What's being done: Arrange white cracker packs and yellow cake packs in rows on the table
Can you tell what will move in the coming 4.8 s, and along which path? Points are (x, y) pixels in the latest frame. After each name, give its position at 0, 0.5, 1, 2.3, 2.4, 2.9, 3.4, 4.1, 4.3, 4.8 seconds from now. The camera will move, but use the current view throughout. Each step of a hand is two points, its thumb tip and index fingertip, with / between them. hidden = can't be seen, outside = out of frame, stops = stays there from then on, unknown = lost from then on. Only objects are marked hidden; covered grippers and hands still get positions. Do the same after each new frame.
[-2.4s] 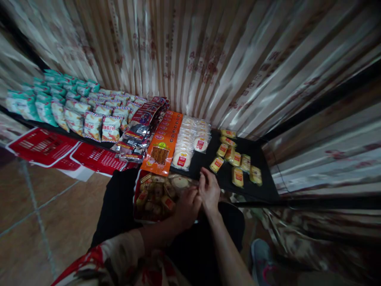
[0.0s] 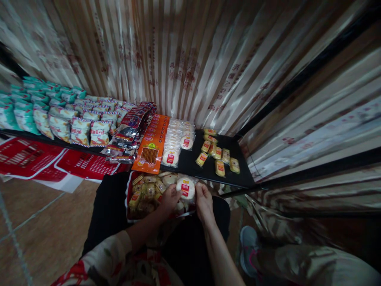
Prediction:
white round cracker pack: (186, 188) (193, 172) (194, 148) (187, 146) stops
white round cracker pack: hidden hidden hidden hidden hidden (188, 195) (189, 196) (190, 187) (190, 181) (194, 159)
left hand: (182, 191)/(181, 188) (186, 179)/(185, 170) (195, 168)/(191, 157) (194, 164)/(194, 158) (194, 172)/(197, 164) (182, 197)/(185, 190) (186, 199)/(191, 197) (184, 189)/(184, 186) (182, 183)/(183, 180) (189, 176)/(191, 166)
right hand: (197, 184)/(194, 187) (197, 172)/(195, 171) (200, 149)/(199, 150) (196, 148)/(199, 143) (199, 152)/(200, 148) (189, 197)/(187, 190) (189, 198)/(191, 192) (199, 183)/(199, 179) (195, 183)/(194, 180) (199, 160)/(197, 161)

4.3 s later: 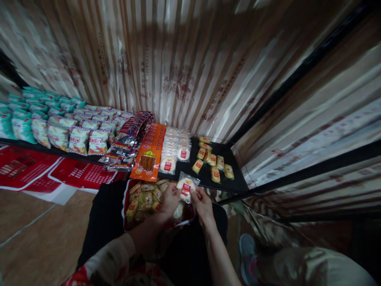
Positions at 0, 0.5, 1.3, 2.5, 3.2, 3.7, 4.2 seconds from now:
white round cracker pack: (187, 188) (191, 166) (187, 159) (185, 155) stops
left hand: (180, 190)/(180, 187) (186, 183)/(188, 173) (189, 172)/(186, 165) (188, 165)/(188, 160) (182, 188)/(187, 185) (158, 193)/(159, 183) unknown
right hand: (192, 190)/(191, 187) (195, 167)/(194, 168) (192, 159)/(191, 159) (190, 157)/(189, 155) (189, 181)/(185, 177) (179, 188)/(183, 183) (171, 187)/(172, 184)

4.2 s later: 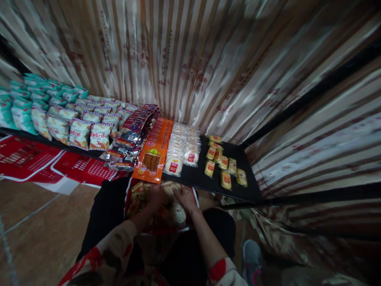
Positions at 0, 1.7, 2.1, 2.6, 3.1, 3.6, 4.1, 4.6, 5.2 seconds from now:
white round cracker pack: (171, 189) (166, 210) (188, 193) (193, 169) (193, 165) (193, 162) stops

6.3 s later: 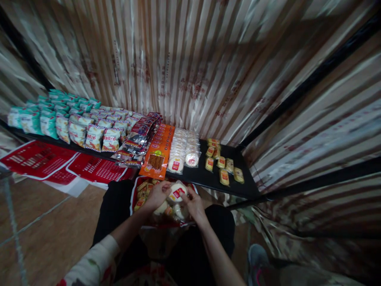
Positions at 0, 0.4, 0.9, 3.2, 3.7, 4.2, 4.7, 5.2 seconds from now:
white round cracker pack: (178, 191) (182, 189) (191, 188) (192, 165) (192, 165) (192, 165) (192, 165) hidden
white round cracker pack: hidden hidden hidden hidden (164, 204) (176, 196) (196, 179) (193, 171)
left hand: (170, 190)/(172, 186) (175, 193)/(177, 190) (187, 186)/(190, 183) (187, 250)/(197, 243) (153, 206)/(157, 199) (170, 191)/(173, 190) (190, 184)/(193, 177) (193, 183)/(193, 175)
right hand: (182, 192)/(180, 189) (185, 190)/(182, 190) (194, 190)/(195, 183) (167, 203)/(166, 195) (172, 200)/(171, 197) (182, 194)/(180, 192) (203, 180)/(200, 179) (199, 170)/(198, 171)

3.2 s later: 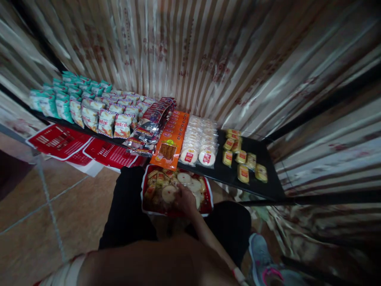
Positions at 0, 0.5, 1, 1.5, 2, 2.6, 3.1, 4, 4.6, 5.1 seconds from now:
white round cracker pack: hidden (175, 196) (189, 190) (214, 175) (211, 165) (211, 160) stops
white round cracker pack: hidden hidden hidden hidden hidden hidden (188, 177) (186, 179) (189, 182) (194, 194)
left hand: (200, 252)/(213, 245) (164, 196)/(167, 190) (182, 184)/(185, 183) (206, 179)/(209, 172) (207, 177)/(208, 170) (209, 177)/(208, 168) (206, 179)/(209, 171) (184, 189)/(183, 180) (181, 183)/(184, 179) (186, 184)/(187, 178)
right hand: (178, 194)/(177, 186) (183, 193)/(182, 189) (196, 188)/(192, 185) (221, 177)/(216, 175) (216, 165)/(214, 165) (215, 163)/(215, 160) (214, 164)/(217, 159) (189, 183)/(188, 176) (194, 184)/(190, 179) (199, 189)/(196, 187)

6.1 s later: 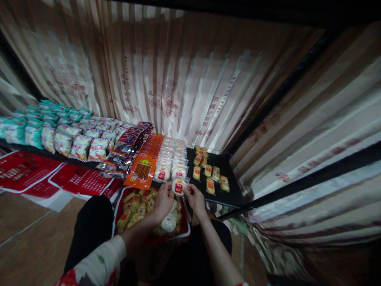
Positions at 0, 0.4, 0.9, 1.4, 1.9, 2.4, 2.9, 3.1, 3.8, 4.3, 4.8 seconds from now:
white round cracker pack: (179, 187) (179, 181) (179, 178) (180, 178) (180, 179) (180, 176) stops
left hand: (171, 192)/(174, 185) (174, 193)/(179, 184) (177, 193)/(179, 182) (179, 191)/(179, 181) (177, 194)/(179, 183) (179, 193)/(180, 180) (171, 209)/(175, 200) (155, 218)/(158, 210) (170, 211)/(171, 204) (167, 205)/(169, 205) (168, 202)/(170, 204)
right hand: (184, 187)/(185, 190) (183, 181)/(184, 185) (184, 179)/(185, 180) (187, 156)/(186, 152) (178, 144)/(180, 140) (180, 145)/(180, 141) (187, 172)/(183, 170) (178, 205)/(173, 202) (176, 212)/(171, 204) (177, 208)/(173, 202) (178, 206)/(178, 200)

